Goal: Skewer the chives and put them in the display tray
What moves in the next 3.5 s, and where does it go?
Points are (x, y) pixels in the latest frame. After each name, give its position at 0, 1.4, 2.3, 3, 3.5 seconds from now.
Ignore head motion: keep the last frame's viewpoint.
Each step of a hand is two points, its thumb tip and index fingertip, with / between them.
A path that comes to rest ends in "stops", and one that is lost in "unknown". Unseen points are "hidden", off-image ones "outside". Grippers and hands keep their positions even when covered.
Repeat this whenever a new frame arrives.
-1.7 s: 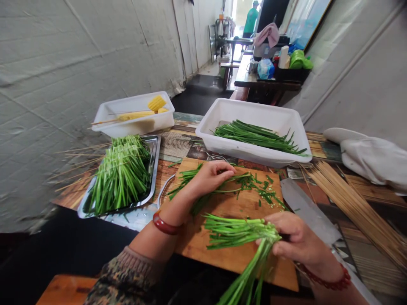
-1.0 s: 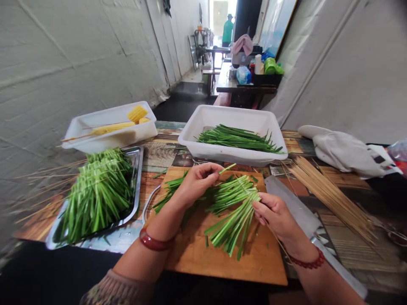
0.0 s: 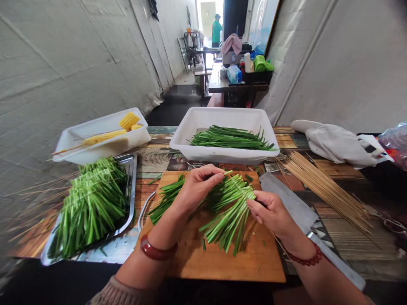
bamboo skewer threaded with chives: (235, 202) (232, 205) (215, 240) (240, 241) (246, 240)
left hand: (226, 176)/(225, 180) (231, 182)/(231, 186) (223, 254)/(225, 231) (221, 231)/(223, 214) (245, 296)/(244, 241)
right hand: (245, 201)/(252, 214) (244, 199)/(253, 213) (228, 239)/(239, 243) (261, 249)/(259, 247) (276, 263)/(261, 240)

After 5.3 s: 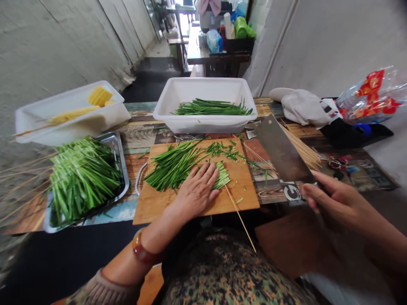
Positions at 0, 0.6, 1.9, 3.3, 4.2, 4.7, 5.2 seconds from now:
bamboo skewer threaded with chives: (221, 176) (221, 177) (220, 177) (204, 191) (209, 181) (215, 184) (215, 184)
steel cleaver: hidden (240, 177) (227, 168) (261, 171) (256, 171) (230, 185) (205, 208)
left hand: (218, 190)/(220, 172) (218, 191)/(222, 174) (217, 190)/(221, 174) (136, 157)/(155, 144) (248, 194)/(239, 170) (191, 198)/(194, 182) (186, 184)/(187, 188)

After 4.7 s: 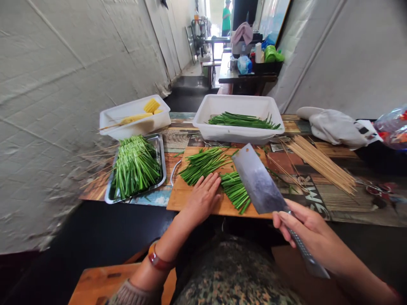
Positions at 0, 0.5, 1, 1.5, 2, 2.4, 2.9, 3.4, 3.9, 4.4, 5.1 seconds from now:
bamboo skewer threaded with chives: (237, 190) (237, 190) (237, 190) (237, 190) (237, 190) (237, 190) (251, 183) (243, 192) (118, 226) (54, 220) (26, 205)
steel cleaver: (261, 183) (236, 199) (228, 202) (227, 200) (267, 170) (293, 162) (296, 167) hidden hidden hidden hidden
left hand: (218, 194)/(222, 180) (215, 181)/(214, 185) (213, 182)/(213, 187) (213, 180)/(215, 186) (205, 174)/(205, 178) (229, 152)/(229, 156) (231, 187)/(239, 177) (228, 193)/(221, 171) (140, 219)/(155, 210) (82, 218)/(100, 204) (32, 213)/(55, 189)
right hand: (276, 211)/(277, 227) (251, 225)/(257, 242) (244, 221)/(254, 242) (236, 222)/(242, 235) (283, 209)/(270, 198) (304, 187)/(298, 177) (285, 192)/(279, 191) (268, 193)/(267, 189) (170, 197)/(165, 190) (98, 212)/(106, 216) (67, 236)/(35, 237)

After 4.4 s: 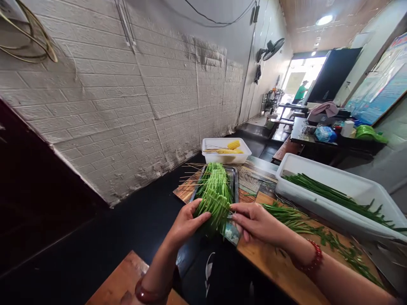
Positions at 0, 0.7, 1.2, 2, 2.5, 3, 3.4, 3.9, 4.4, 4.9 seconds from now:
bamboo skewer threaded with chives: (215, 208) (221, 194) (222, 204) (216, 193) (218, 189) (217, 189) (217, 179) (218, 183) (221, 178) (221, 183)
left hand: (213, 212)/(214, 206) (209, 196)/(214, 185) (213, 188)/(220, 187) (208, 188)/(208, 186) (213, 189)/(209, 184) (215, 190)/(210, 184) (216, 180)/(211, 175) (208, 187)/(201, 179) (222, 189)/(216, 174) (226, 191)/(215, 173)
right hand: (229, 216)/(224, 220) (225, 225)/(212, 215) (225, 200)/(227, 208) (228, 192)/(227, 189) (226, 190)/(227, 187) (222, 191)/(221, 190) (222, 183)/(219, 183) (228, 192)/(227, 182) (222, 197)/(219, 194) (248, 220)/(244, 206)

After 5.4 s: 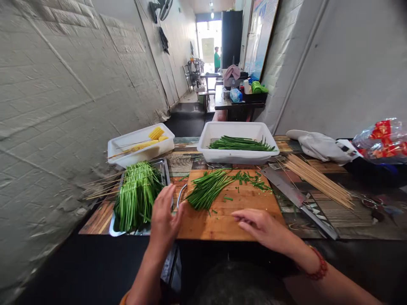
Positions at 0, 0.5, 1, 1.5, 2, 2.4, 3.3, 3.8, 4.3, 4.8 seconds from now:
bunch of loose cut chives: (209, 188) (218, 180) (218, 189) (212, 191) (212, 188) (211, 194) (210, 196) (210, 201) (211, 200) (221, 195)
left hand: (184, 202)/(177, 185) (218, 189)/(213, 173) (220, 208)/(225, 195) (215, 205)/(220, 199) (221, 216)/(224, 201) (207, 218)/(211, 210) (191, 194)/(192, 187) (196, 190)/(197, 193) (197, 191)/(201, 190) (213, 194)/(207, 180)
right hand: (240, 223)/(230, 218) (309, 210)/(299, 200) (309, 208)/(302, 196) (301, 211)/(297, 197) unknown

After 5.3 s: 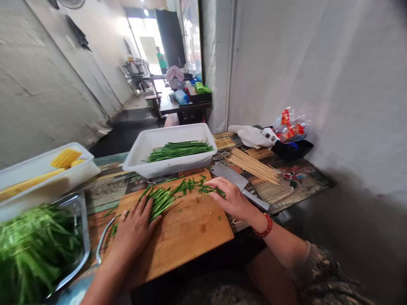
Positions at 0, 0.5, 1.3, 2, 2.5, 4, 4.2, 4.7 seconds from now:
bunch of loose cut chives: (156, 203) (153, 203) (156, 207) (143, 213) (138, 218) (116, 219) stops
bare bamboo skewer: hidden hidden (239, 145) (184, 208) (187, 214) (168, 198) stops
left hand: (157, 215)/(153, 200) (154, 214)/(152, 201) (157, 218)/(152, 204) (151, 228)/(154, 224) (164, 215)/(167, 217) (155, 191)/(159, 193) stops
right hand: (212, 194)/(205, 186) (236, 167)/(235, 170) (236, 142)/(234, 136) (173, 198)/(167, 193) (171, 202)/(166, 193) (167, 200)/(160, 195) stops

